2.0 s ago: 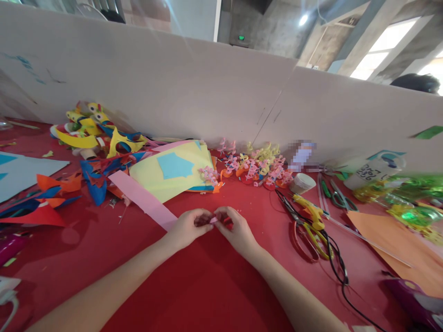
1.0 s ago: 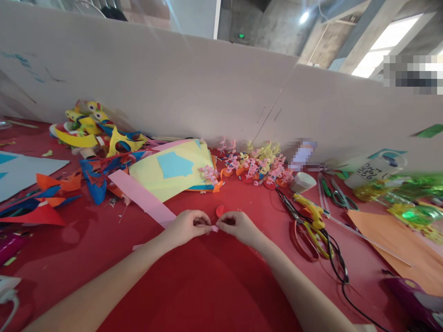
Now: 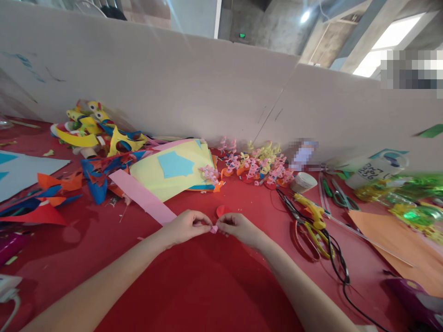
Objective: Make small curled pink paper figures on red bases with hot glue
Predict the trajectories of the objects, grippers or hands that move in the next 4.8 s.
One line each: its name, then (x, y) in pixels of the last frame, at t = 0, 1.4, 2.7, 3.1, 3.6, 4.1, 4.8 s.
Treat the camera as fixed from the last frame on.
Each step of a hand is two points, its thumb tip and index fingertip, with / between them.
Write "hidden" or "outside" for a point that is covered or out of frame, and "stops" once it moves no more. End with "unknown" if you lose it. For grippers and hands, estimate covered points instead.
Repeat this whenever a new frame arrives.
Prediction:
right hand: (213, 226)/(217, 232) (212, 220)/(217, 226) (214, 220)/(218, 225) stops

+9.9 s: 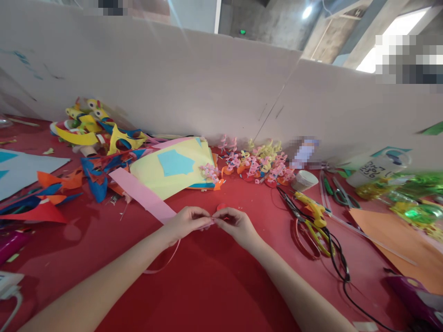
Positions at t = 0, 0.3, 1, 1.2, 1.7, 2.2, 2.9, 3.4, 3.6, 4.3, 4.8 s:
thin pink paper strip: (206, 224) (199, 225) (213, 220) (175, 256) (194, 238) (204, 233) (216, 245) (210, 247) (216, 246) (219, 240) (235, 216)
left hand: (214, 220)/(212, 225) (213, 216)/(213, 225) (215, 221)/(216, 225) (215, 222)/(215, 223) (213, 215)/(213, 215) (213, 215)/(214, 217) (214, 217)/(217, 219) (214, 217)/(217, 216) (214, 217)/(216, 217) (213, 218)/(213, 219) (214, 218)/(214, 221)
right hand: (215, 220)/(213, 220) (219, 221)/(211, 221) (217, 219)/(218, 221) (216, 221)/(218, 223) (216, 223)/(212, 220) (217, 223)/(211, 220) (217, 218)/(219, 218) (219, 218)/(219, 216) (219, 219)/(218, 214) (216, 218)/(217, 217) (229, 203)/(223, 210)

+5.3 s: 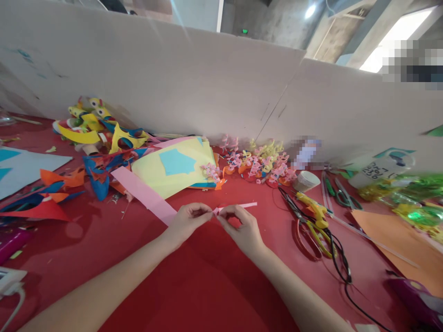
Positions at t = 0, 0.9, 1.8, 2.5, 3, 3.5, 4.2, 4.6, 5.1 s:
thin pink paper strip: (227, 208) (219, 202) (214, 212) (216, 219) (218, 217) (220, 218) (221, 216) (224, 201) (217, 199)
left hand: (213, 213)/(213, 216) (215, 219)/(215, 219) (214, 212)/(212, 217) (217, 218)/(218, 221) stops
right hand: (221, 217)/(220, 218) (219, 219)/(218, 222) (219, 219)/(217, 215) (222, 220)/(217, 221) (220, 219)/(223, 214) (217, 218)/(220, 220) (220, 215)/(224, 224) (229, 206)/(229, 194) (219, 217)/(215, 217)

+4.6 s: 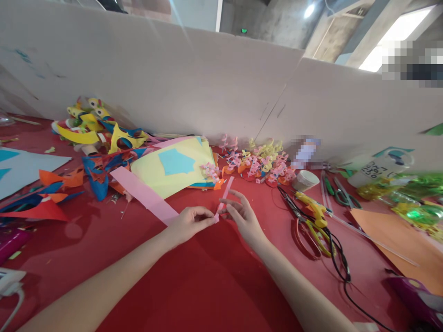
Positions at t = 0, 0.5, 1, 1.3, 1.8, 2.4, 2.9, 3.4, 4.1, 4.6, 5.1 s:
thin pink paper strip: (223, 201) (217, 198) (217, 202) (216, 206) (215, 211) (215, 210) (215, 211) (214, 218) (215, 219) (215, 222) (216, 218)
right hand: (228, 206)/(228, 194) (218, 217)/(214, 216) (217, 218)/(218, 219) (217, 217)/(218, 216) (217, 216)/(219, 216) (216, 218)/(219, 218) (219, 220)/(213, 218) (220, 220)/(217, 223) (219, 218)/(217, 222) (220, 217)/(221, 217) (219, 220)/(216, 220)

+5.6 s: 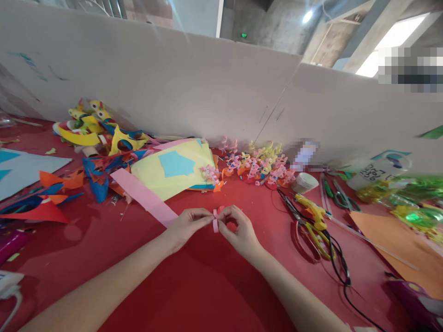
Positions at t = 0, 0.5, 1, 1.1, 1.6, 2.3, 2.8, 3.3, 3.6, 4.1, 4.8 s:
thin pink paper strip: (215, 221) (217, 222) (219, 223) (223, 224) (221, 205) (216, 207) (215, 217) (211, 222) (212, 225) (235, 217) (216, 206)
left hand: (214, 217)/(217, 222) (216, 220)/(216, 224) (213, 227)/(213, 230) (214, 227)/(213, 230) (213, 227)/(213, 230) (214, 222)/(214, 227) (215, 220)/(214, 229) (213, 214)/(211, 224) (215, 216)/(214, 223) (214, 219)/(216, 224) (217, 222)/(215, 226)

